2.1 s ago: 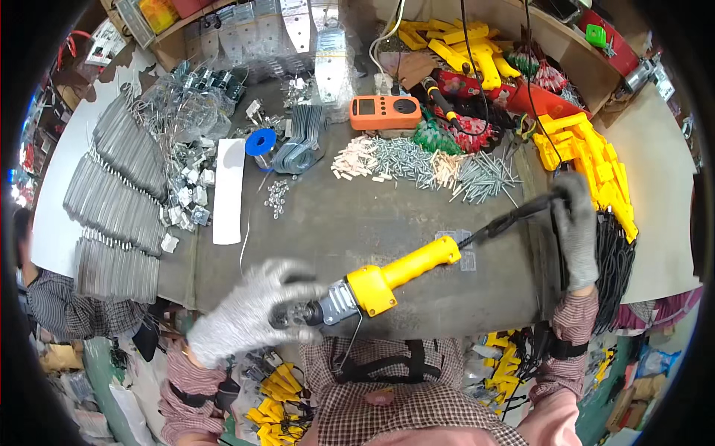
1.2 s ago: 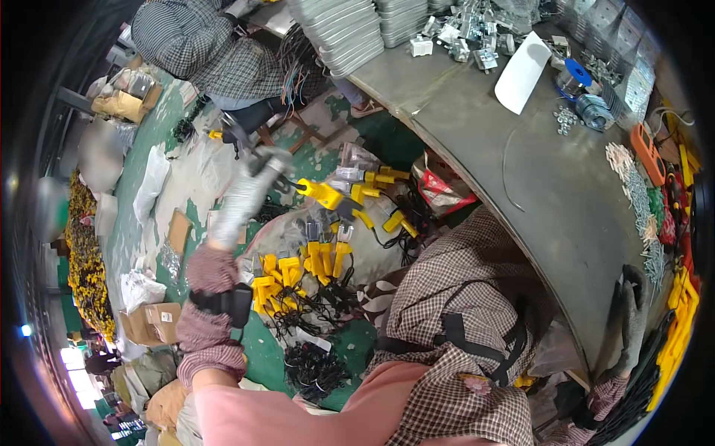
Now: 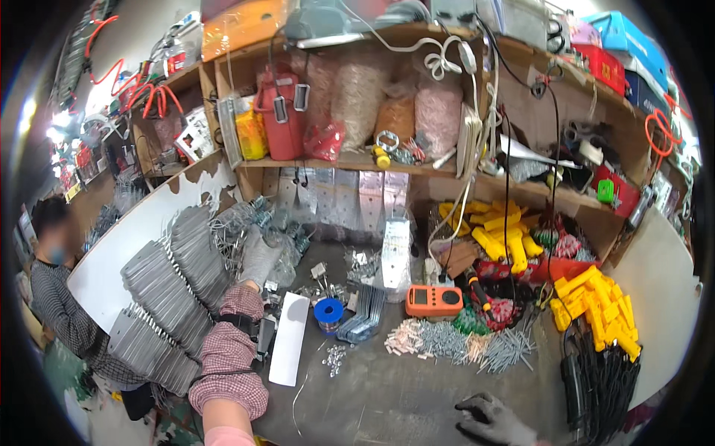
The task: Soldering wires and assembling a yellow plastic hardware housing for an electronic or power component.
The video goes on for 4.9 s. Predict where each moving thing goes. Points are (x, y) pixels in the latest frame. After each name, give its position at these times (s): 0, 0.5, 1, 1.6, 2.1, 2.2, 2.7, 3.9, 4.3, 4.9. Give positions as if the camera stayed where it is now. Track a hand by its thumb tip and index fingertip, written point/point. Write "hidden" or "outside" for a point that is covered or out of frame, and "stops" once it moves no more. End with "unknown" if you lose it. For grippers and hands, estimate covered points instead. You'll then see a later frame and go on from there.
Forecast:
plastic-wrapped metal heating head: hidden (374, 424) (349, 424) (345, 421) (344, 420) (339, 418) (339, 421) (348, 425) (340, 422) (344, 420)
bent forked metal stand: hidden hidden hidden (490, 356) (446, 376) (437, 375) (398, 393) (393, 392) stops
left hand: (283, 240)/(262, 225) (366, 434)/(364, 412) outside/(437, 417) (436, 421)/(438, 397) (426, 437)/(436, 418) (412, 440)/(424, 408) outside/(424, 413) (429, 436)/(445, 421) outside/(425, 424) outside/(427, 419)
right hand: (462, 422)/(461, 410) (396, 335)/(391, 323) (372, 326)/(368, 308) (493, 398)/(489, 384) (456, 420)/(449, 411) (448, 418)/(440, 409) (441, 431)/(432, 421) (474, 423)/(476, 410) (441, 442)/(433, 420) (593, 277)/(593, 274)

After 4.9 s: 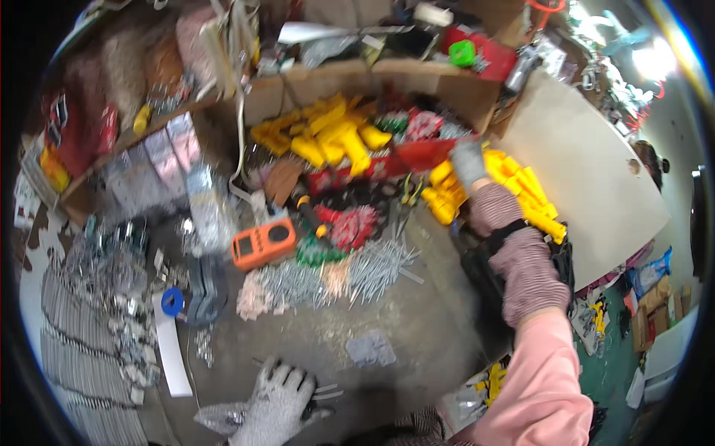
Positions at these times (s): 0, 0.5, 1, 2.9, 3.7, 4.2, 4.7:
plastic-wrapped metal heating head: (232, 417) (234, 419) hidden (281, 411) (230, 418) (227, 420) (236, 421)
bent forked metal stand: (257, 360) (253, 361) hidden (236, 356) (248, 357) (251, 358) (259, 360)
yellow plastic handle half: hidden (337, 377) (347, 377) (333, 387) (338, 367) (323, 370) (325, 373)
left hand: (328, 415)/(312, 381) (322, 415)/(304, 369) (365, 285)/(367, 278) (321, 394)/(336, 370) (312, 411)/(294, 371) (309, 412)/(282, 371) (320, 414)/(288, 367)
right hand: (459, 154)/(458, 150) (358, 379)/(340, 362) (401, 274)/(408, 264) (352, 400)/(339, 391) (348, 382)/(341, 351) (335, 386)/(322, 355) (334, 385)/(326, 358)

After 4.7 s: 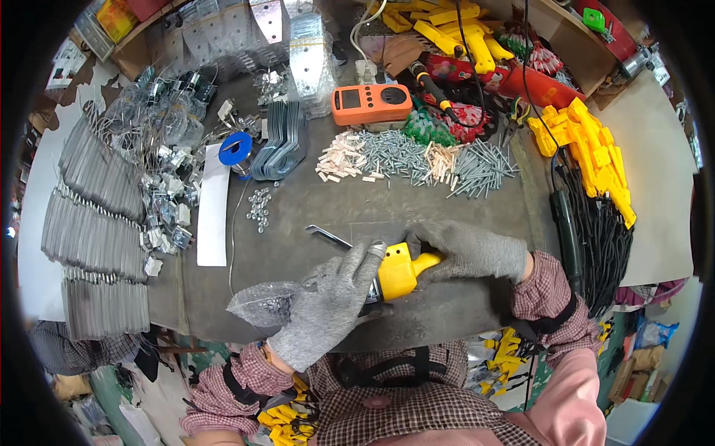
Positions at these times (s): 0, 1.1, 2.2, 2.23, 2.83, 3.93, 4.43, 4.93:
plastic-wrapped metal heating head: (277, 303) (274, 303) (268, 305) (268, 305) (299, 301) (271, 304) (271, 299) (298, 297)
dark green electric screwdriver: (567, 236) (503, 227) (503, 237) (504, 237) (499, 238) (496, 237) (494, 237) (513, 239)
left hand: (385, 315)/(376, 247) (382, 311)/(379, 248) (384, 314)/(375, 250) (385, 314)/(375, 250) (260, 233)/(262, 225) (359, 289)/(367, 259) (357, 281)/(365, 253) (260, 237)/(264, 227)
right hand: (420, 283)/(418, 250) (556, 217)/(541, 195) (544, 217)/(524, 203) (544, 217)/(524, 203) (543, 218)/(524, 191) (549, 218)/(530, 196) (545, 217)/(526, 206) (562, 230)/(549, 206)

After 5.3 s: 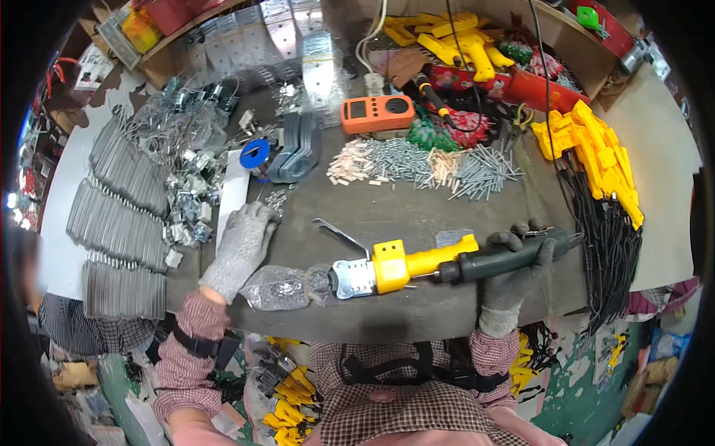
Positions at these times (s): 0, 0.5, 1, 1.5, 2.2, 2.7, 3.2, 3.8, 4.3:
plastic-wrapped metal heating head: (307, 287) (294, 291) (293, 294) (278, 291) (356, 270) (279, 274) (283, 278) (278, 278) (299, 277)
bent forked metal stand: (343, 235) (343, 238) (343, 238) (344, 239) (352, 311) (357, 309) (360, 312) (357, 311) hidden
yellow plastic handle half: (420, 262) (421, 265) (421, 260) (427, 258) (426, 269) (426, 254) (425, 256) (418, 252) (431, 252)
dark green electric screwdriver: (503, 259) (499, 260) (498, 257) (500, 259) hidden hidden (563, 216) stops
left hand: (273, 229)/(276, 221) (364, 303)/(374, 280) (364, 302)/(375, 277) (372, 302)/(362, 268) (365, 260)/(377, 234) (369, 290)/(372, 245) (369, 294)/(372, 246) (368, 292)/(375, 241) (406, 288)/(416, 252)
right hand: (553, 245)/(539, 222) (550, 242)/(535, 223) (545, 237)/(529, 226) (544, 240)/(522, 229) (490, 124)/(491, 114) (508, 140)/(490, 126) (457, 138)/(458, 123) (483, 149)/(477, 142) (481, 228)/(480, 223)

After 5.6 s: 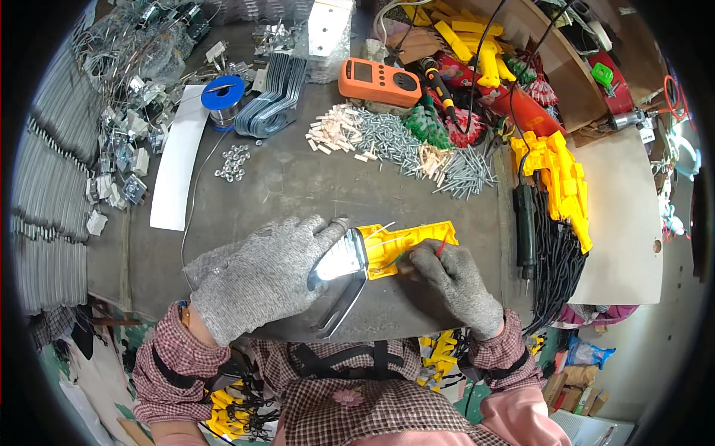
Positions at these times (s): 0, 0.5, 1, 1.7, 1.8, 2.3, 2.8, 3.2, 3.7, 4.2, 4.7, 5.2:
plastic-wrapped metal heating head: (229, 265) (223, 265) (271, 262) (326, 258) (300, 242) (292, 173) (380, 254) (356, 279) (292, 273) (282, 275) stops
bent forked metal stand: (342, 307) (343, 305) (331, 310) (328, 296) (326, 278) (332, 220) (382, 295) (357, 322) stops
yellow plastic handle half: (404, 240) (397, 239) (381, 273) (398, 238) (402, 201) (488, 113) (468, 234) (412, 268) (428, 264) (434, 254) stops
red wire lead: (442, 248) (405, 256) (377, 242) (378, 239) (377, 205) (434, 78) (448, 205) (411, 261) (399, 262) (389, 264) (401, 262) hidden
green wire lead: (411, 252) (395, 254) (372, 239) (365, 240) (352, 180) (403, 86) (438, 204) (402, 265) (392, 265) (384, 265) (377, 271) (378, 280)
left hand: (322, 283)/(342, 224) (326, 285)/(340, 225) (376, 272)/(363, 216) (298, 291)/(318, 225) (291, 265)/(310, 203) (300, 212)/(331, 107) (348, 267)/(382, 209) (348, 276)/(381, 244) (380, 281)/(412, 255) (372, 266)/(366, 207) (369, 267)/(366, 212) (373, 269)/(370, 206)
right hand: (414, 261)/(408, 266) (392, 273)/(399, 261) (392, 260)/(387, 252) (444, 272)/(451, 246) (429, 276)/(428, 262) (334, 231)/(352, 182) (286, 436)/(271, 435) (413, 286)/(421, 263) (399, 325)/(399, 311) (387, 274)/(388, 263) (405, 271)/(394, 259) (392, 272)/(392, 268)

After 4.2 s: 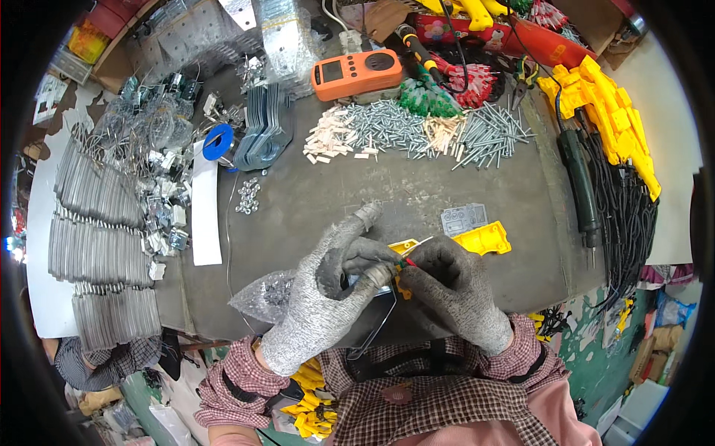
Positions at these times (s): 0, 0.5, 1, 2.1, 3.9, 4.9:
red wire lead: (410, 262) (425, 257) hidden (412, 264) stops
green wire lead: (399, 265) (391, 273) (392, 284) (415, 314) stops
left hand: (380, 270)/(364, 210) (378, 272)/(368, 215) (383, 273)/(367, 209) (395, 273)/(370, 255) (389, 276)/(378, 265) (321, 168)/(318, 154)
right hand: (401, 276)/(404, 262) (421, 269)/(409, 258) (406, 272)/(406, 268) (399, 278)/(402, 260) stops

